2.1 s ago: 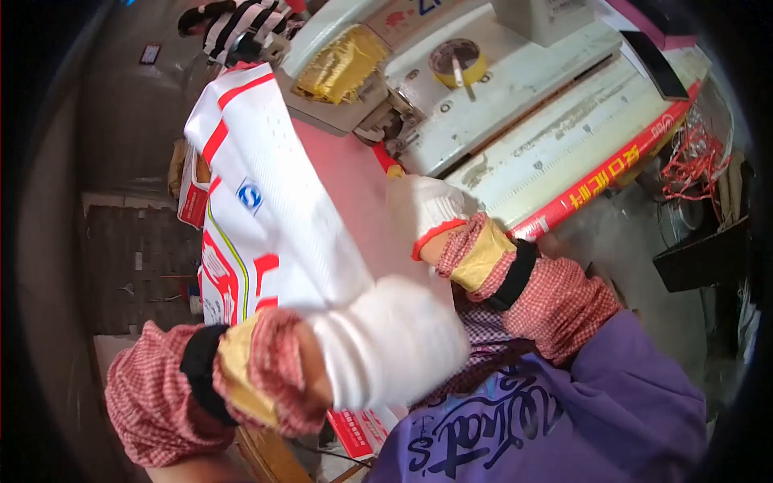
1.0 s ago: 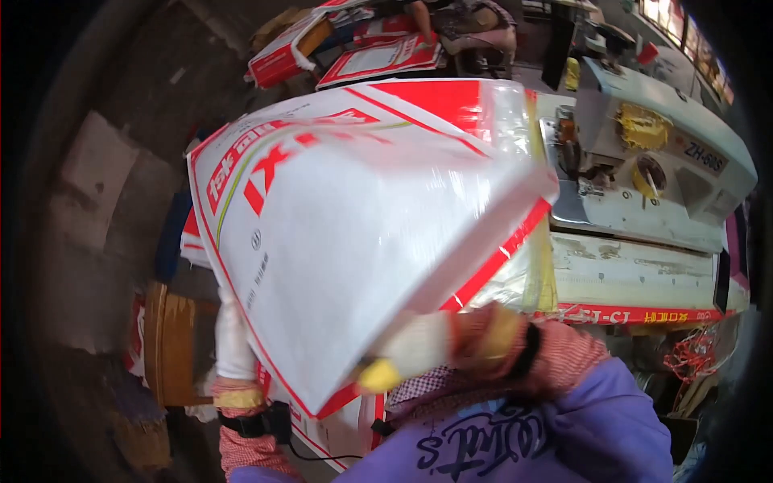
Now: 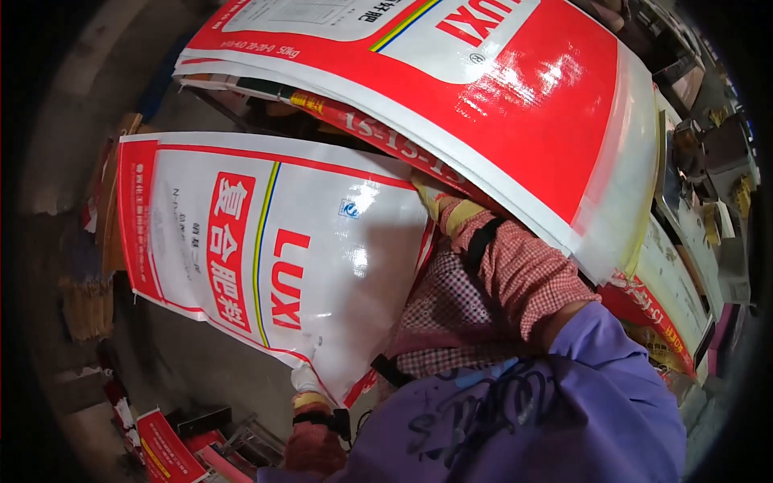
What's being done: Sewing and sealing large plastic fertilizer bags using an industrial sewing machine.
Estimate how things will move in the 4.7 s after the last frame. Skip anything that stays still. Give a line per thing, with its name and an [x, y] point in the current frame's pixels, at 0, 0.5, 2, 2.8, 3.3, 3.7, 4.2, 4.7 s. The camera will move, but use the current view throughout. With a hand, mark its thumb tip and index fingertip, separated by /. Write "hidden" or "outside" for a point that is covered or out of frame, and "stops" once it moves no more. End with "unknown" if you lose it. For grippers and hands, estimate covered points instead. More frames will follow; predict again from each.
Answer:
red and white LUXI fertilizer bag: [278, 242] [318, 250] [285, 241] stops
red and white LUXI fertilizer bag: [447, 72] [447, 72] [489, 35] [444, 75] [423, 83] [495, 42] [512, 81] [462, 34]
left hand: [299, 359]/[307, 363] [288, 270]/[276, 266] [617, 67]/[614, 68] [663, 74]/[687, 67] [645, 45]/[646, 42] unknown
right hand: [396, 176]/[388, 165] [474, 227]/[471, 211] [605, 180]/[598, 158] [628, 67]/[635, 55] [528, 71]/[522, 62] [467, 268]/[463, 250] [686, 264]/[710, 251] [708, 225]/[698, 208]

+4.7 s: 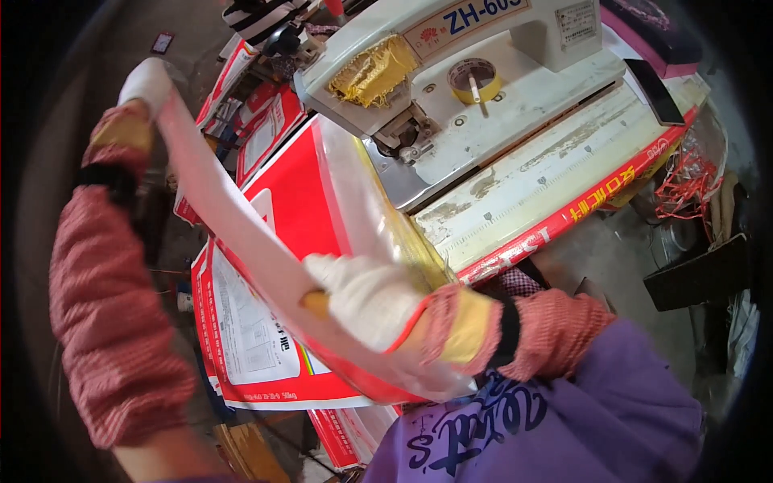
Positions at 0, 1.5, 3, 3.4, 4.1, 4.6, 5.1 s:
red and white LUXI fertilizer bag: [272, 284] [323, 231] [311, 227] [297, 245] [324, 221] [310, 215] [240, 180]
left hand: [165, 89]/[163, 91] [299, 99]/[295, 99] [411, 400]/[407, 395] [359, 384]/[359, 373] [444, 336]/[449, 330] [398, 295]/[400, 284] [344, 185]/[342, 183]
right hand: [314, 288]/[320, 272] [403, 190]/[405, 182] [431, 247]/[434, 239] [407, 215]/[409, 211] [394, 210]/[397, 209] [419, 201]/[420, 197] [364, 214]/[369, 184]

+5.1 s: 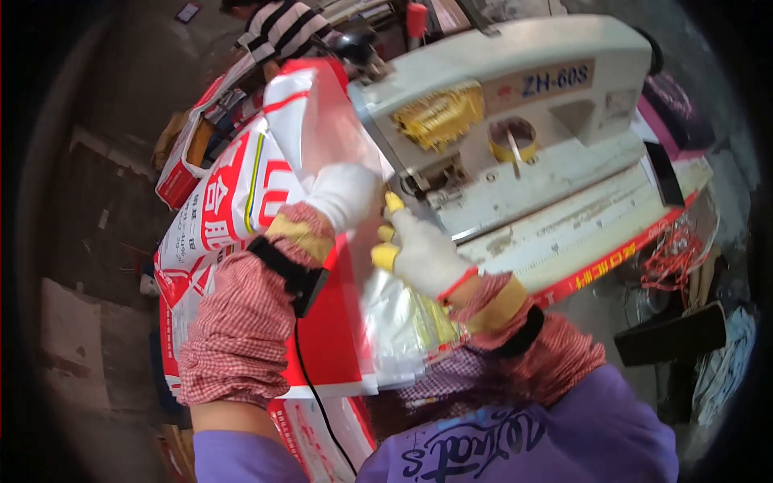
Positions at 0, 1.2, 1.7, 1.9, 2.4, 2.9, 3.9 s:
red and white LUXI fertilizer bag: [260, 181] [256, 424] [324, 448] [334, 454] [323, 471] stops
red and white LUXI fertilizer bag: [320, 332] [320, 332] [320, 332] [320, 332] [320, 332] [282, 288] [257, 323]
left hand: [370, 213]/[367, 210] outside outside outside [289, 382]/[281, 381] [352, 288]/[348, 288] [273, 370]/[274, 366]
right hand: [385, 248]/[393, 217] [320, 330]/[320, 323] [364, 367]/[364, 364] [365, 362]/[363, 358] [367, 403]/[363, 407] [380, 286]/[387, 276] [324, 348]/[313, 342]

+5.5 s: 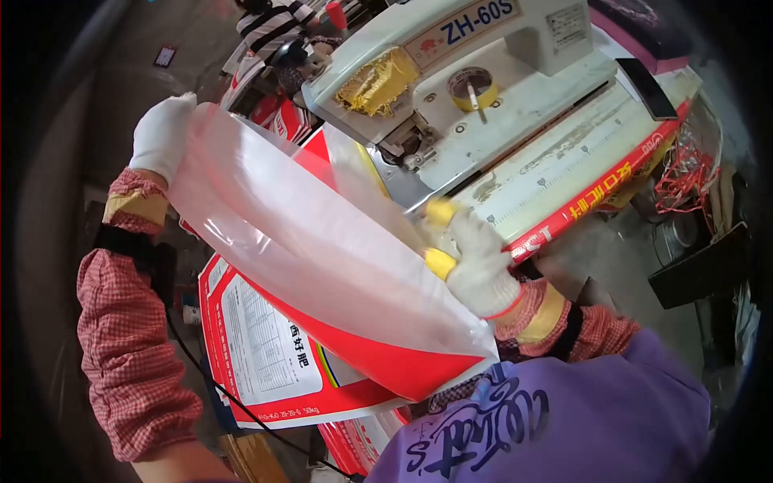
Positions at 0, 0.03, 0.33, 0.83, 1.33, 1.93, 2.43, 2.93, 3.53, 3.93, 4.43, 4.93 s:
red and white LUXI fertilizer bag: [308, 284] [307, 284] [313, 299] [328, 306] [362, 292] [372, 244] [333, 208] [322, 217] [302, 231] [309, 248] [321, 254] [328, 213]
left hand: [193, 106]/[186, 107] [194, 107]/[187, 108] [203, 106]/[195, 104] [281, 105]/[278, 109] [369, 159]/[368, 152] [310, 101]/[310, 95] [440, 249]/[450, 204] [326, 341]/[308, 322] [360, 401]/[350, 395] [425, 380]/[414, 384] [489, 380]/[493, 364] [399, 338]/[414, 313]
right hand: [424, 263]/[429, 230] [432, 233]/[444, 188] [404, 294]/[395, 259] [370, 301]/[358, 288] [524, 315]/[515, 292] [426, 230]/[404, 215] [407, 182]/[405, 179] [406, 190]/[406, 186] [432, 227]/[435, 218] [396, 213]/[402, 210] [393, 242]/[398, 235] [420, 221]/[424, 211]

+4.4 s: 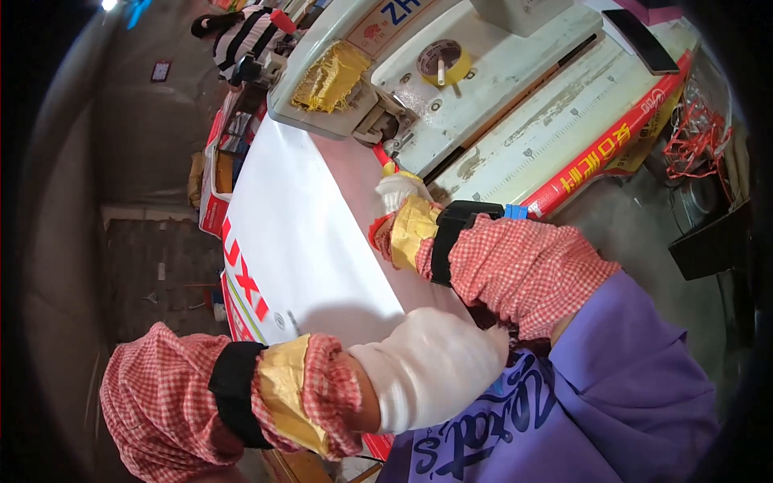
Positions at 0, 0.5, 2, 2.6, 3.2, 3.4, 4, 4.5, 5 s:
red and white LUXI fertilizer bag: [308, 248] [308, 213] [277, 330] [376, 429] [400, 401] [375, 417] stops
red and white LUXI fertilizer bag: [282, 345] [282, 345] [282, 345] [282, 345] [282, 345] [282, 345] [294, 268] [289, 276] [277, 286]
left hand: [466, 369]/[472, 351] [373, 326]/[387, 300] [294, 390]/[299, 380] [438, 472]/[449, 467] [464, 449]/[459, 452] [380, 399]/[380, 403] [362, 251]/[360, 254] [271, 275]/[280, 279] [266, 285]/[270, 280]
right hand: [390, 226]/[394, 219] [406, 205]/[411, 194] [337, 259]/[337, 269] [373, 346]/[370, 335] [404, 348]/[407, 343] [407, 359]/[410, 357] [378, 263]/[384, 251] [361, 259]/[381, 244] [386, 245]/[390, 234]

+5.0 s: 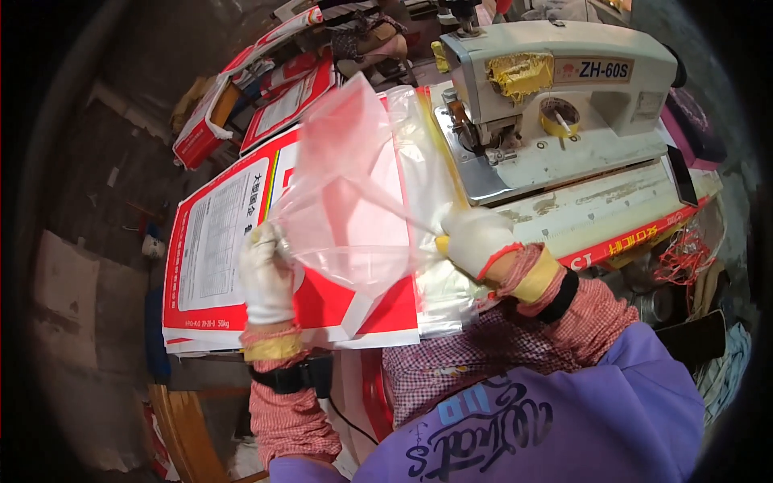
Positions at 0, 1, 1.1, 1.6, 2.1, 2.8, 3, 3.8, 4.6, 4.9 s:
red and white LUXI fertilizer bag: [296, 235] [297, 201] [300, 212] [310, 252] [295, 226] [336, 242] [336, 246] [407, 278] [400, 233] [385, 223]
left hand: [283, 228]/[288, 224] [338, 306]/[350, 301] [347, 406]/[357, 407] [357, 129]/[364, 124] [292, 30]/[291, 28] outside outside/[318, 0] [432, 126]/[439, 120] [396, 52]/[388, 47] [457, 138]/[452, 134]
right hand: [443, 242]/[447, 233] [329, 127]/[329, 143] [353, 77]/[342, 100] [313, 153]/[316, 140] [305, 336]/[308, 327] [495, 210]/[501, 175] [484, 224]/[483, 207] [546, 323]/[538, 311] [484, 218]/[477, 194] [485, 181]/[474, 176]

